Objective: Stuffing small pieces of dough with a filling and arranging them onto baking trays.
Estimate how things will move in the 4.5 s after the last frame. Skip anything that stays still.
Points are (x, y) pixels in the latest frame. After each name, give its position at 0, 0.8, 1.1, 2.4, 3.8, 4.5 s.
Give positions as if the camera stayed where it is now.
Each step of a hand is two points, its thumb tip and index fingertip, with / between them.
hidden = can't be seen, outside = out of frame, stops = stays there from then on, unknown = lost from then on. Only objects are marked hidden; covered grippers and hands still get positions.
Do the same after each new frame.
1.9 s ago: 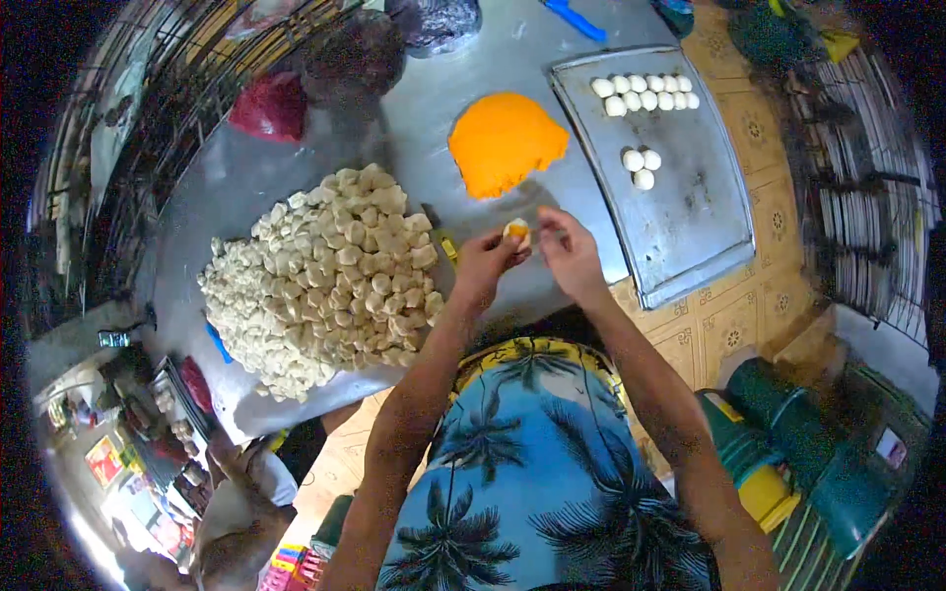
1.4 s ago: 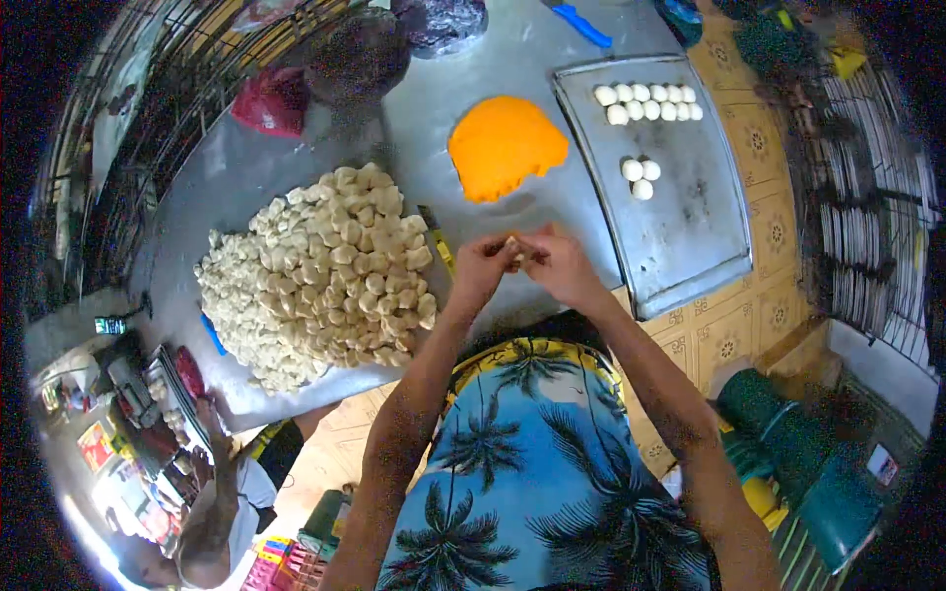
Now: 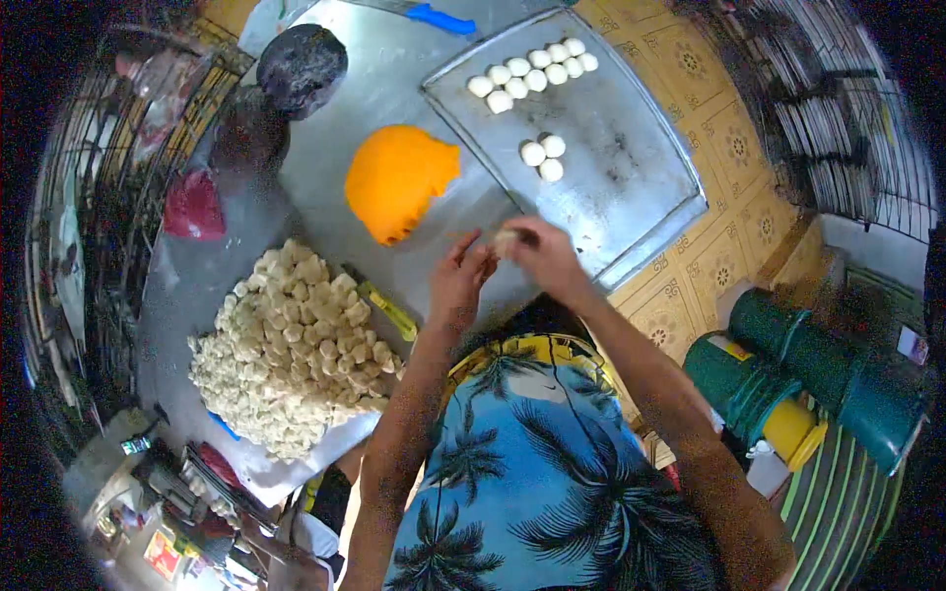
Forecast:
small white dough piece: (506, 241) (545, 167) stops
small white dough piece: hidden hidden hidden (437, 270) (454, 271) (544, 141)
left hand: (482, 248)/(481, 233) (298, 256)/(293, 249) (314, 244)/(307, 239) (444, 273)/(450, 256) (466, 279)/(446, 248) (471, 234)/(469, 217)
right hand: (510, 241)/(505, 228) (545, 190)/(545, 182) (478, 255)/(477, 243) (456, 265)/(451, 254) (464, 264)/(466, 256) (548, 151)/(547, 132)

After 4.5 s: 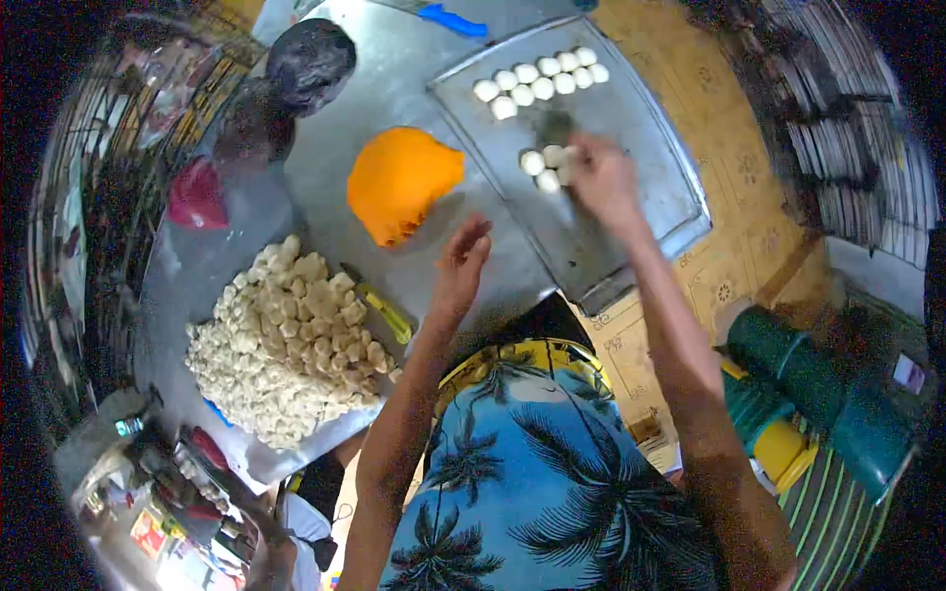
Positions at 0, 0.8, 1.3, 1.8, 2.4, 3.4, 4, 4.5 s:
small white dough piece: hidden (351, 267) (443, 286) (463, 264) (456, 262) (461, 265) (601, 189) hidden
left hand: (487, 236)/(486, 218) (355, 264)/(346, 254) (446, 283)/(449, 278) (457, 263)/(464, 253) (462, 271)/(462, 256) (465, 271)/(443, 242) (534, 221)/(517, 189) (573, 188)/(562, 149)
right hand: (574, 161)/(574, 142) (481, 207)/(481, 196) (460, 202)/(464, 197) (478, 256)/(472, 243) (470, 271)/(457, 255) (471, 259)/(473, 249) (595, 193)/(599, 178) (590, 167)/(584, 142)

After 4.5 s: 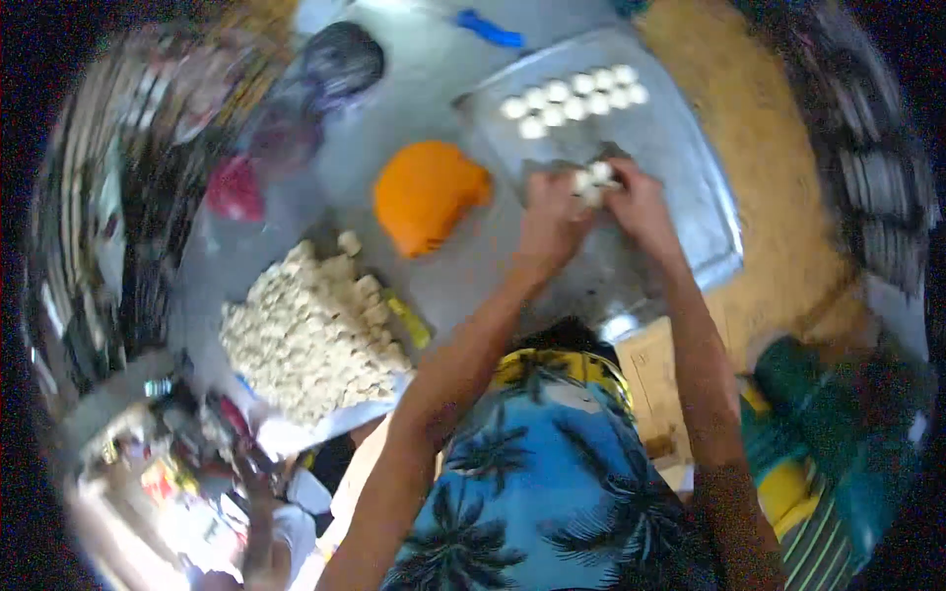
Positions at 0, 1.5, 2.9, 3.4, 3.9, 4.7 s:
small white dough piece: (349, 242) (463, 266) (493, 304) (486, 296) (635, 163) (637, 167)
left hand: (590, 214)/(580, 174) (469, 267)/(481, 260) (499, 311)/(495, 279) (487, 291)/(477, 264) (500, 277)/(500, 258) (400, 295)/(395, 284)
right hand: (610, 192)/(607, 165) (487, 286)/(481, 274) (500, 297)/(501, 291) (504, 290)/(503, 268) (632, 165)/(637, 149) (484, 238)/(483, 225)

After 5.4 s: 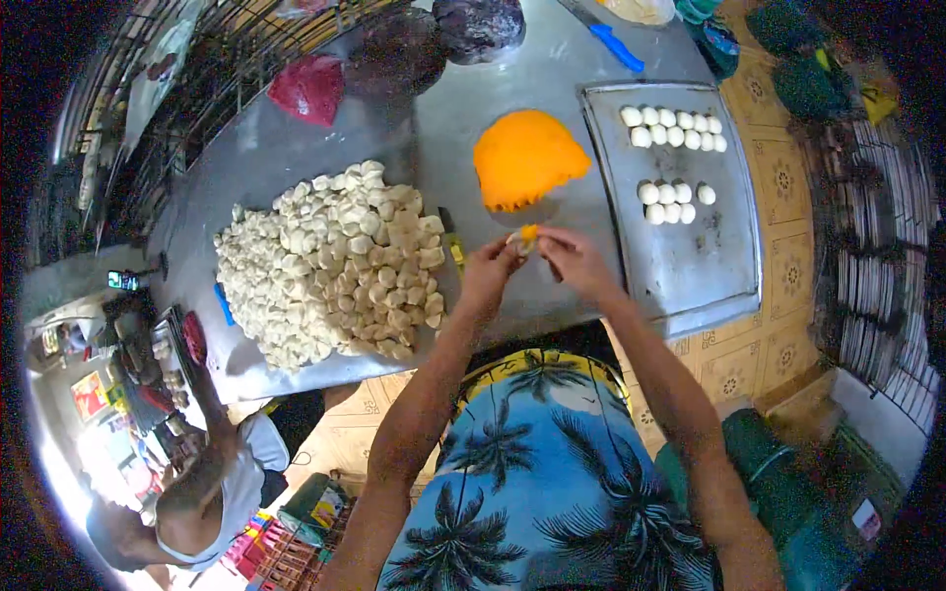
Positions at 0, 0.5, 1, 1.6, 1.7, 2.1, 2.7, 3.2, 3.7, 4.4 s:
small white dough piece: (523, 239) (532, 261) (541, 262) (560, 280) (557, 282) (551, 268) (709, 209) stops
small white dough piece: hidden hidden hidden hidden hidden hidden hidden hidden (466, 266) (510, 244)
left hand: (515, 243)/(519, 243) (532, 272)/(537, 260) (541, 265)/(543, 253) (553, 293)/(560, 268) (553, 297)/(559, 266) (548, 263)/(548, 242) (583, 265)/(586, 249) (423, 243)/(419, 231) (460, 271)/(456, 263) (508, 245)/(516, 244)
right hand: (539, 245)/(535, 238) (535, 266)/(534, 255) (545, 267)/(545, 256) (553, 273)/(554, 270) (554, 275)/(553, 268) (567, 273)/(571, 257) (700, 205)/(704, 201) (612, 253)/(616, 240) (529, 212)/(530, 203) (534, 263)/(527, 246)

